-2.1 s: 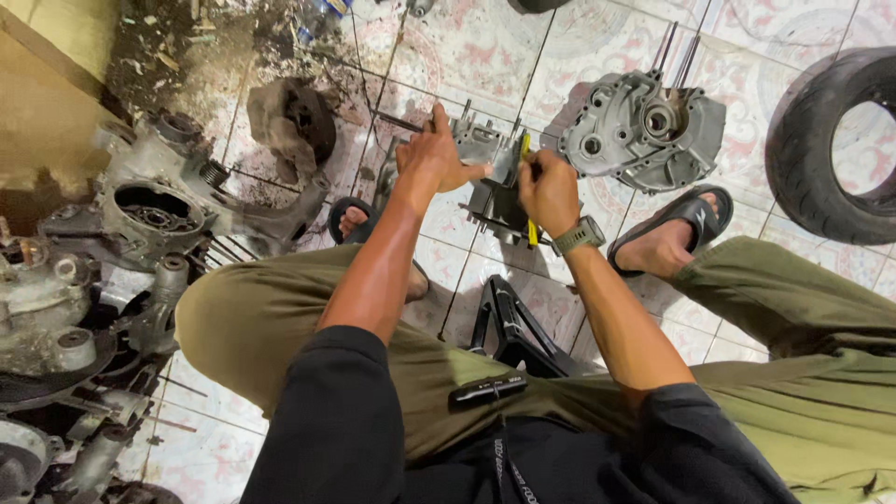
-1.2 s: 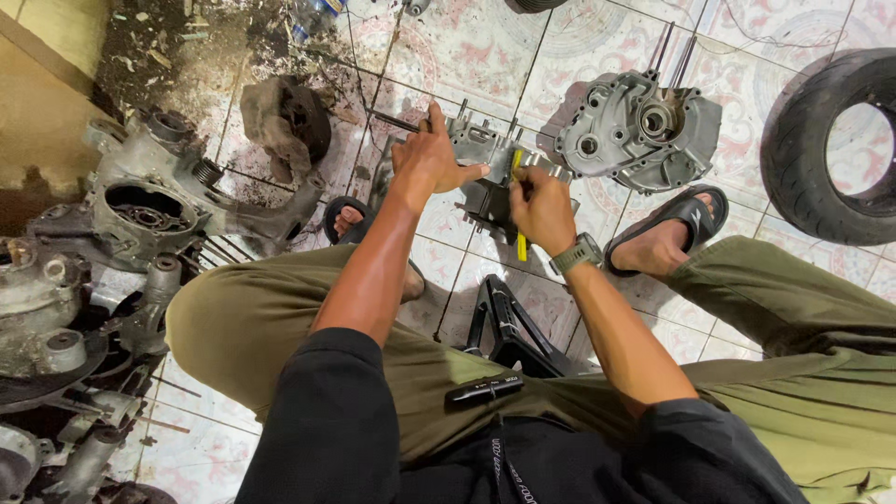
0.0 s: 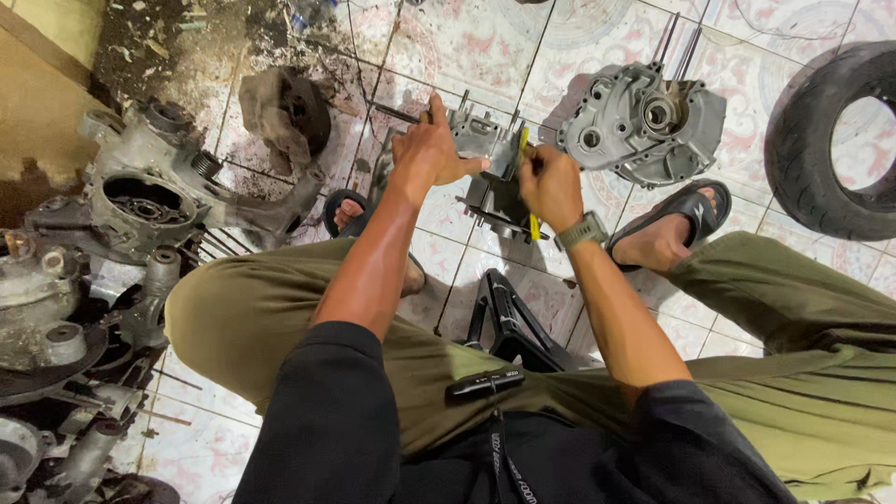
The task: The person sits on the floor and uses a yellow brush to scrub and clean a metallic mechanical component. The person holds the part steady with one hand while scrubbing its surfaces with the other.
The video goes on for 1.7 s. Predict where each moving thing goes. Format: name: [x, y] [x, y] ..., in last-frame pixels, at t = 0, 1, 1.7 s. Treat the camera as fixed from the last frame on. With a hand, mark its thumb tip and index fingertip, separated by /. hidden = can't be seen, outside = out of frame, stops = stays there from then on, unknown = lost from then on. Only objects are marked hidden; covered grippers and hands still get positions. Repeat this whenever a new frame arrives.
yellow brush: [529, 183] [562, 177] [560, 176]
right hand: [524, 162]/[523, 158] [541, 163]/[544, 163] [539, 162]/[540, 162]

